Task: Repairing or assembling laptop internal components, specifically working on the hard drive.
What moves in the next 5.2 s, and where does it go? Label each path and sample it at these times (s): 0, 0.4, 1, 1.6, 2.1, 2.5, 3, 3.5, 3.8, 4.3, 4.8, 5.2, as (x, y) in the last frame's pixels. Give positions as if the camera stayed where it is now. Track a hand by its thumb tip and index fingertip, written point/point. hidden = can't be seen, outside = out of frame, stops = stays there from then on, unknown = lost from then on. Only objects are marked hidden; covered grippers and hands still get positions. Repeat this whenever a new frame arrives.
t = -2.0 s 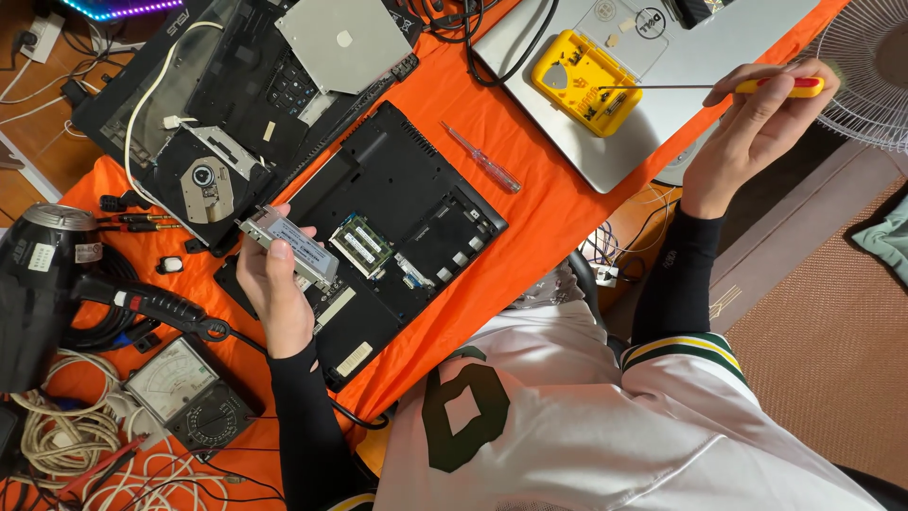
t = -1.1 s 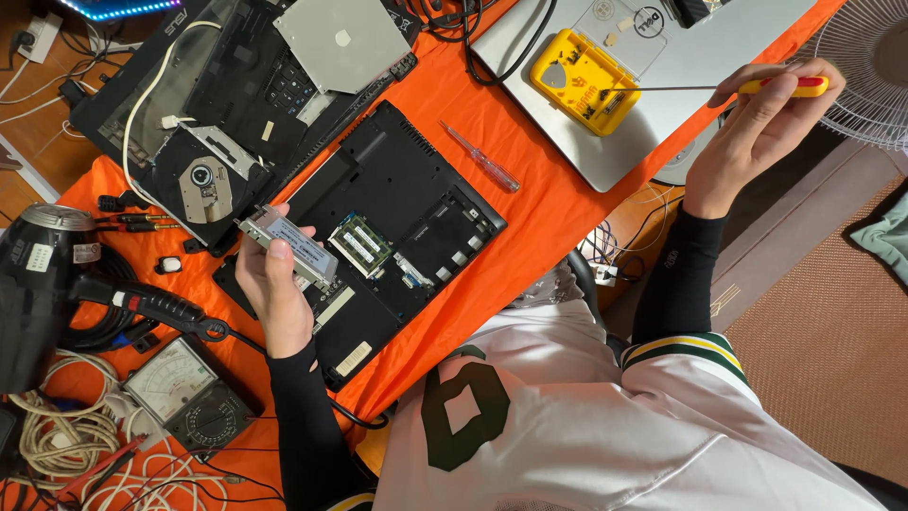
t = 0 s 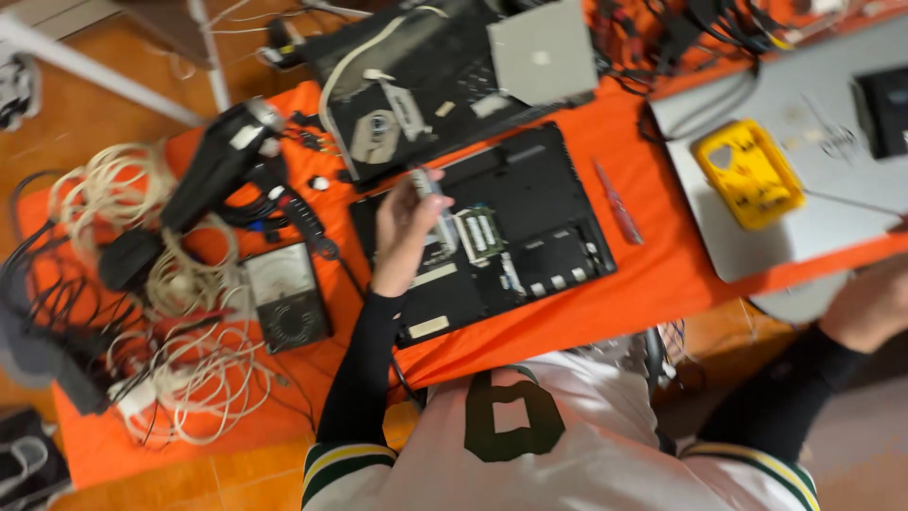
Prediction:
yellow and red long screwdriver: (872, 207) (855, 193) hidden hidden hidden hidden outside outside outside (519, 24) (486, 51) (468, 76)
hard drive in metal caddy: (434, 207) (435, 213) (438, 203) (436, 194) (439, 195) (439, 187) (437, 179) (440, 185) (441, 188) (446, 188) stops
left hand: (432, 199)/(434, 172) (434, 204)/(438, 181) (435, 189)/(438, 162) (437, 182)/(438, 158) (436, 183)/(441, 163) (436, 177)/(445, 159) (431, 172)/(430, 156) (432, 174)/(432, 159) (439, 180)/(435, 164) (445, 179)/(439, 167) (445, 181)/(441, 169) (450, 185)/(445, 174)
right hand: outside/(883, 244) (888, 238)/(869, 229) outside outside unknown

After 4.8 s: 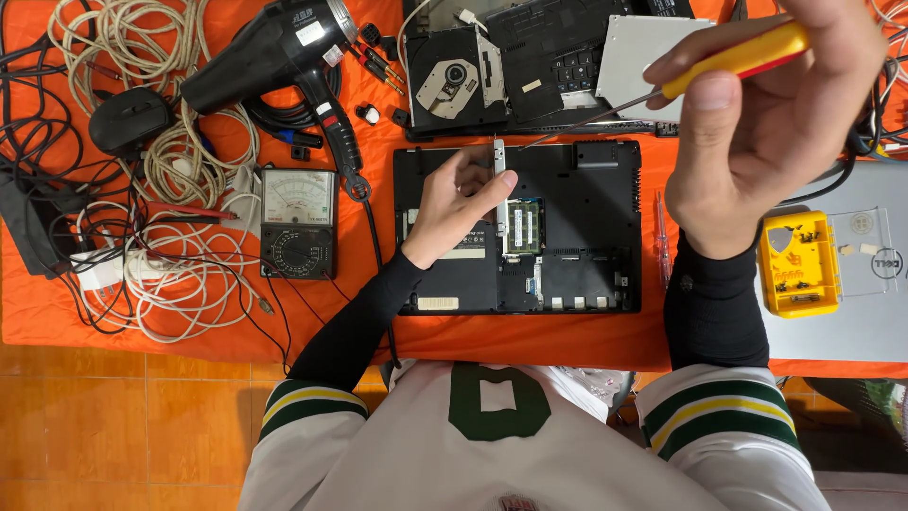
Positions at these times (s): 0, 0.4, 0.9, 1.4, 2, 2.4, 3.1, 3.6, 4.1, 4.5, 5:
yellow and red long screwdriver: (665, 91) (625, 106) (603, 115) (592, 126) (570, 161) (572, 165) (579, 161) (576, 166) (565, 163) (563, 155) (568, 144)
left hand: (509, 180)/(503, 161) (512, 186)/(504, 167) (513, 188)/(506, 170) (515, 188)/(507, 169) (520, 194)/(510, 174) (519, 196)/(509, 176) (520, 198)/(510, 174) (520, 200)/(510, 175) (516, 198)/(504, 154) stops
right hand: (697, 88)/(774, 11) (646, 97)/(708, 33) (618, 109)/(671, 46) (601, 125)/(648, 67) (555, 170)/(593, 131) (569, 162)/(589, 132) (584, 158)/(593, 117) (570, 165)/(583, 131) (564, 165)/(570, 118) (560, 163)/(568, 110) (571, 151)/(568, 95)

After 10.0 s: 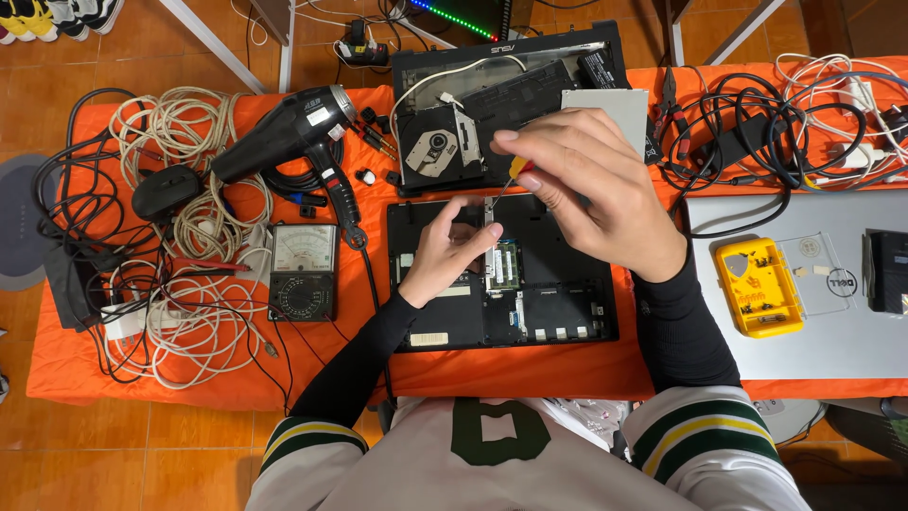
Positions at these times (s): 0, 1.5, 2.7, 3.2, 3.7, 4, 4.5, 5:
yellow and red long screwdriver: (514, 172) (515, 174) (518, 180) (536, 167) (490, 185) (484, 207) (502, 183) (491, 199)
hard drive in metal caddy: (490, 236) (490, 236) (490, 238) (487, 234) (454, 204) (468, 209) (488, 209) (475, 216)
left hand: (496, 230)/(486, 206) (497, 231)/(488, 205) (498, 232)/(489, 208) (493, 228)/(485, 204) (437, 197)/(447, 168) (455, 215)/(465, 174) (491, 281)/(466, 166) (499, 273)/(460, 173)
right hand: (520, 178)/(505, 138) (516, 182)/(503, 146) (513, 185)/(512, 157) (544, 167)/(546, 132) (474, 267)/(473, 141) (472, 276)/(466, 163) (483, 264)/(486, 146) (476, 278)/(467, 160)

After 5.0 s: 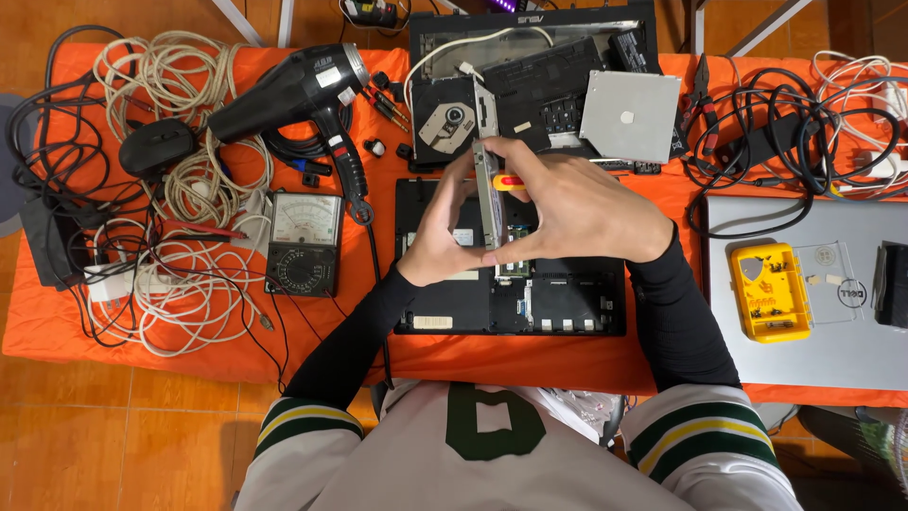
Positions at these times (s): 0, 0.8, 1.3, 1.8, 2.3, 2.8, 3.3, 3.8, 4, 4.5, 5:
yellow and red long screwdriver: (511, 182) (504, 190) (504, 199) (506, 201) (528, 182) (672, 117) (896, 164) outside outside outside (904, 372)
hard drive in metal caddy: (490, 197) (443, 183) (441, 179) (442, 177) (449, 176) (459, 188) (449, 177) (441, 163) stops
left hand: (507, 259)/(475, 150) (486, 206)/(398, 152) (483, 202)/(396, 150) (485, 204)/(398, 149) (487, 209)/(409, 144) (491, 216)/(424, 149) (481, 212)/(413, 145) (473, 206)/(421, 138) (474, 206)/(425, 137) stops
right hand: (488, 265)/(488, 137) (477, 225)/(486, 187) (479, 212)/(493, 196) (481, 214)/(494, 196) (492, 229)/(494, 166) (645, 122)/(664, 116) (894, 189)/(865, 174) outside outside outside outside

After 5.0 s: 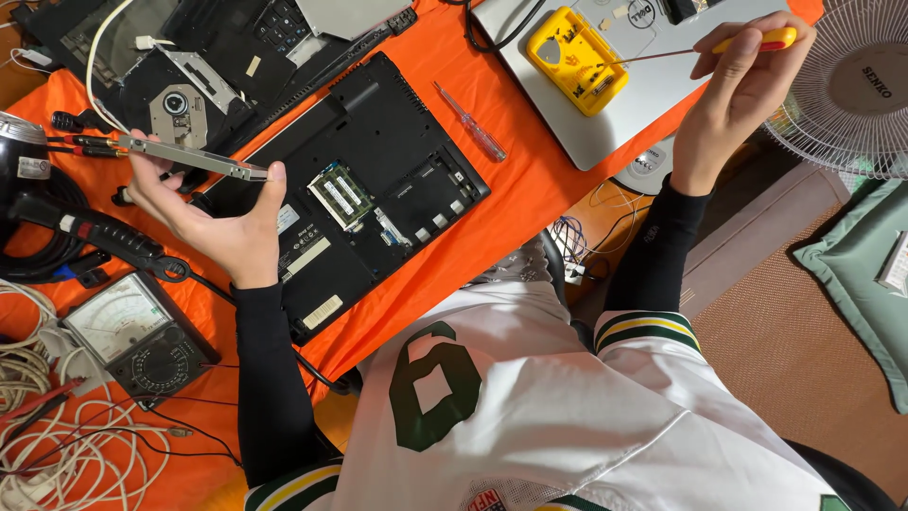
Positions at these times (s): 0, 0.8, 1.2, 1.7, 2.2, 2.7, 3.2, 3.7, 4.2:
yellow and red long screwdriver: (712, 50) (703, 47) (685, 56) (714, 51) (708, 54) stops
left hand: (275, 175)/(141, 146) (273, 169)/(135, 155) (265, 174)/(118, 152) (277, 157)/(137, 136) (278, 157)/(141, 138) (276, 156)/(136, 134) stops
right hand: (751, 34)/(742, 41) (744, 34)/(738, 37) (719, 62)/(683, 74) (763, 44)/(751, 43) (755, 47)/(743, 49) stops

